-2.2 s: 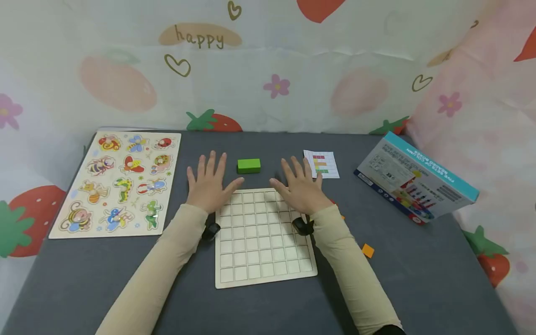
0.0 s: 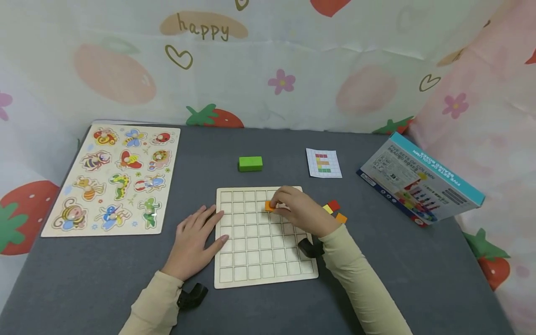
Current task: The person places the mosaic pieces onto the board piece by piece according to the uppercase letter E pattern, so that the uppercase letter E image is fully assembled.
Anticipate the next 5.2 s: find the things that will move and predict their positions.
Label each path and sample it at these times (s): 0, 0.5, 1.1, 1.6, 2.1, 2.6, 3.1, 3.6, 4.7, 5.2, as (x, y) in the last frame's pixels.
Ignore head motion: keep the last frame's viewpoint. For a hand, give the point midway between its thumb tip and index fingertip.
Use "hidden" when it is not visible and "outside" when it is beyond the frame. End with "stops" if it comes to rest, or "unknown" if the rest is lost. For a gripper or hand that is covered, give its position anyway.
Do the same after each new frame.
orange square tile: (270, 206) (251, 204) stops
red square tile: (333, 206) (333, 206) (333, 206) (333, 206) (333, 206) (333, 206) (334, 202) (333, 201) (263, 205) (261, 205)
right hand: (270, 209) (252, 206) (248, 207) (249, 207) (272, 201) (332, 200) (325, 202) (324, 201) (262, 205) (260, 206)

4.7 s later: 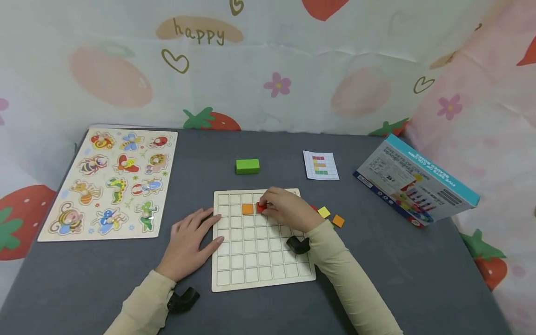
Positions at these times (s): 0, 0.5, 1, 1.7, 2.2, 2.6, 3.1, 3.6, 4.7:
orange square tile: (338, 221) (338, 221) (338, 221) (338, 220) (338, 219) (338, 217) (332, 207) (296, 206) (271, 207)
right hand: (259, 207) (257, 208) (257, 209) (290, 199) (326, 217) (328, 216) (322, 210) (292, 206) (269, 206)

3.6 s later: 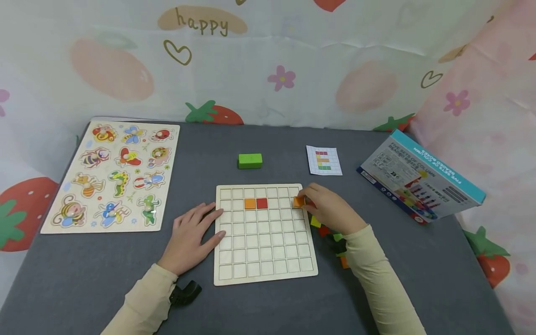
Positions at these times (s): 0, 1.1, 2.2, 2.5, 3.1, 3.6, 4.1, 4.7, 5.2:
orange square tile: (299, 202) (273, 202) stops
yellow square tile: (327, 207) (327, 207) (327, 207) (326, 207) (326, 203) (301, 200) (263, 209) (250, 214) (250, 214)
right hand: (295, 202) (271, 201) (313, 195) (316, 206) (320, 203) (298, 202) (264, 209) (250, 213) (250, 215)

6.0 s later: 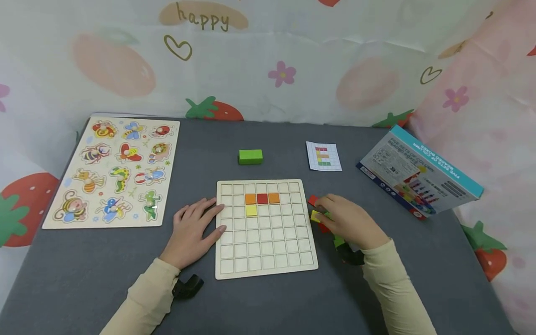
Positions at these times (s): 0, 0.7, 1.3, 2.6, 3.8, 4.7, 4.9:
orange square tile: hidden hidden (341, 226) (270, 215) (251, 222) stops
right hand: (307, 211) (329, 236) (330, 221) (268, 218) (250, 222) (304, 202) (319, 211)

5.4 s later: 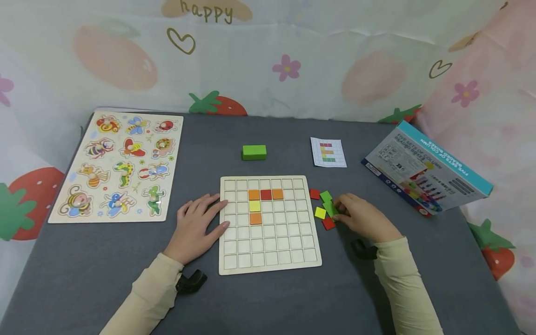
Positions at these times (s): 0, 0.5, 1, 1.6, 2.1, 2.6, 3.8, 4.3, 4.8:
green square tile: (334, 215) (335, 215) (337, 213) (341, 211) (312, 208) (281, 213) (267, 218) stops
right hand: (325, 210) (325, 210) (324, 208) (332, 210) (308, 210) (279, 215) (266, 217) (289, 216) (322, 224)

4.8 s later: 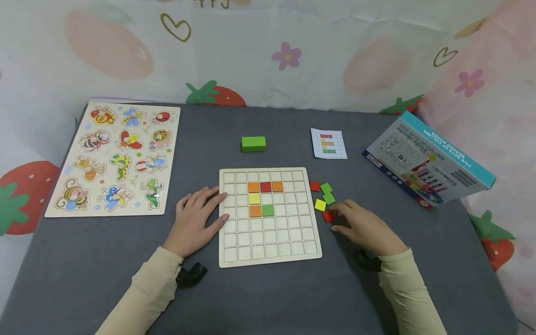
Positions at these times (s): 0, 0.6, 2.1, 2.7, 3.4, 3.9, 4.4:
red square tile: (328, 216) (330, 219) (281, 210) stops
right hand: (322, 217) (321, 217) (279, 210) (277, 210) (279, 208) (315, 189) (317, 188)

